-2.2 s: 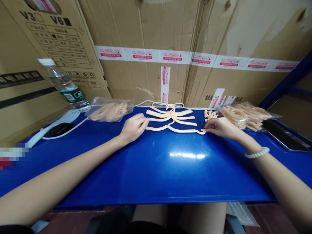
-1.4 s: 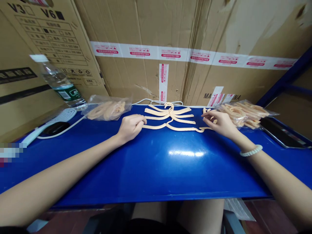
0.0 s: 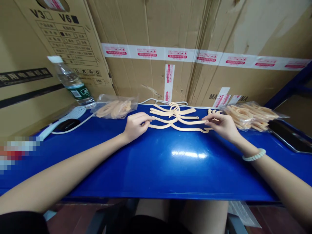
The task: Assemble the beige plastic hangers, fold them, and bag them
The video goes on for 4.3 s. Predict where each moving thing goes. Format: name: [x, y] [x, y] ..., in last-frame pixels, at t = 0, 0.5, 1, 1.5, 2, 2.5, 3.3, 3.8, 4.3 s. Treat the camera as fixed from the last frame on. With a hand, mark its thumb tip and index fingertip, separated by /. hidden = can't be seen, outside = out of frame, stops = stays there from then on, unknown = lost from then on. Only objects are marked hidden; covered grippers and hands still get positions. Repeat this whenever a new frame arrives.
beige plastic hanger: [177, 118] [175, 112] [163, 115] [171, 117] [173, 116] [170, 115] [172, 116] [172, 118] [173, 120]
small beige plastic hook clip: hidden hidden hidden hidden [220, 118] [211, 112] [214, 111] [212, 115] [209, 117]
left hand: [148, 118]/[155, 121] [159, 125]/[164, 114] [156, 122]/[159, 120] [160, 127]/[163, 126] stops
right hand: [205, 121]/[203, 121] [206, 120]/[209, 121] [208, 122]/[209, 116] [215, 122]/[212, 116] [218, 117]/[214, 118] [215, 111]/[212, 111] [207, 121]/[207, 122] [202, 120]/[205, 123] [201, 121]/[206, 124]

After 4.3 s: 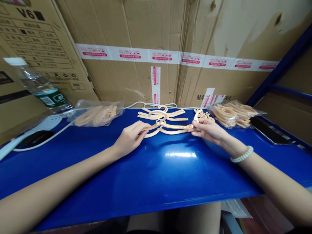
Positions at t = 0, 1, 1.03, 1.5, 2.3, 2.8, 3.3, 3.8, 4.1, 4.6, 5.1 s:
beige plastic hanger: [161, 123] [161, 125] [161, 125] [162, 124] [161, 118] [157, 126] [161, 130] stops
small beige plastic hook clip: [197, 117] [198, 116] [198, 116] [203, 114] [205, 112] [197, 125] [199, 127] [198, 130] stops
left hand: [147, 131]/[152, 128] [148, 131]/[153, 129] [148, 131]/[153, 129] [148, 131]/[154, 129] [147, 129]/[149, 126] [138, 130]/[137, 132] [138, 137]/[137, 138] [138, 138]/[141, 137] [138, 132]/[140, 133] [135, 134]/[140, 132] [137, 131]/[143, 130]
right hand: [190, 122]/[194, 124] [190, 123]/[195, 126] [190, 123]/[195, 126] [192, 122]/[196, 124] [195, 118]/[196, 116] [201, 124]/[199, 122] [197, 131]/[197, 129] [193, 136]/[191, 132] [194, 136]/[193, 132] [193, 135]/[194, 133] [192, 133]/[194, 130]

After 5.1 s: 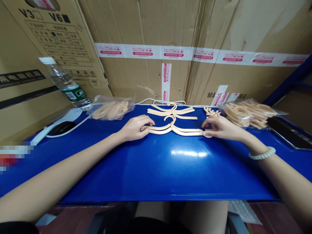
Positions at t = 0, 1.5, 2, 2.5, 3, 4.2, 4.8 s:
beige plastic hanger: [173, 114] [173, 114] [173, 114] [171, 113] [179, 97] [173, 115] [169, 114]
small beige plastic hook clip: hidden hidden hidden hidden hidden [218, 115] [216, 104]
left hand: [147, 127]/[153, 126] [142, 120]/[148, 122] [141, 119]/[148, 122] [144, 118]/[150, 117] [146, 111]/[150, 103] [157, 126]/[160, 125] [155, 124]/[158, 123]
right hand: [202, 132]/[204, 129] [229, 131]/[226, 134] [209, 119]/[203, 117] [191, 117]/[190, 118] [201, 113]/[203, 114] [216, 117]/[215, 119] [223, 104]/[223, 107]

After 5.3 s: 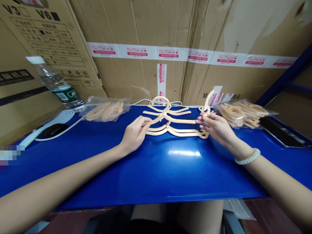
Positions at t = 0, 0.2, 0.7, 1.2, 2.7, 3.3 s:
beige plastic hanger: [164, 115] [165, 116] [166, 118] [167, 121] [168, 126] [166, 125]
small beige plastic hook clip: [207, 103] [212, 113] [205, 116] [204, 116] [206, 130] [205, 125]
left hand: [149, 123]/[152, 123] [149, 124]/[152, 124] [149, 125]/[153, 124] [149, 126]/[154, 126] [144, 136]/[143, 138] [143, 132]/[142, 133]
right hand: [199, 117]/[203, 115] [198, 120]/[201, 119] [196, 122]/[201, 124] [193, 123]/[201, 125] [206, 138]/[208, 137] [206, 130]/[207, 130]

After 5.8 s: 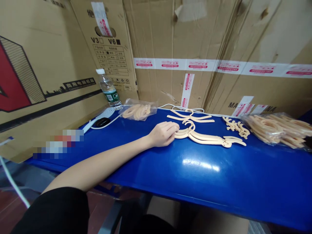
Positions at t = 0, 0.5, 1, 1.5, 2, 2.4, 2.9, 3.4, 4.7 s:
beige plastic hanger: [190, 118] [190, 118] [190, 118] [190, 118] [194, 118] [212, 106] [201, 125] [196, 125] [196, 124]
left hand: [174, 133]/[177, 133] [174, 133]/[178, 134] [175, 135]/[177, 134] [177, 135]/[178, 135] [175, 133]/[177, 132] [172, 124]/[175, 120] [177, 131]/[180, 130] stops

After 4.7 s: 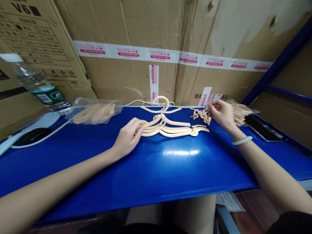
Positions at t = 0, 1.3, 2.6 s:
small beige plastic hook clip: [209, 107] [199, 110] [207, 109]
right hand: [206, 104]/[209, 107] [191, 115]/[193, 117] [206, 108]/[204, 106]

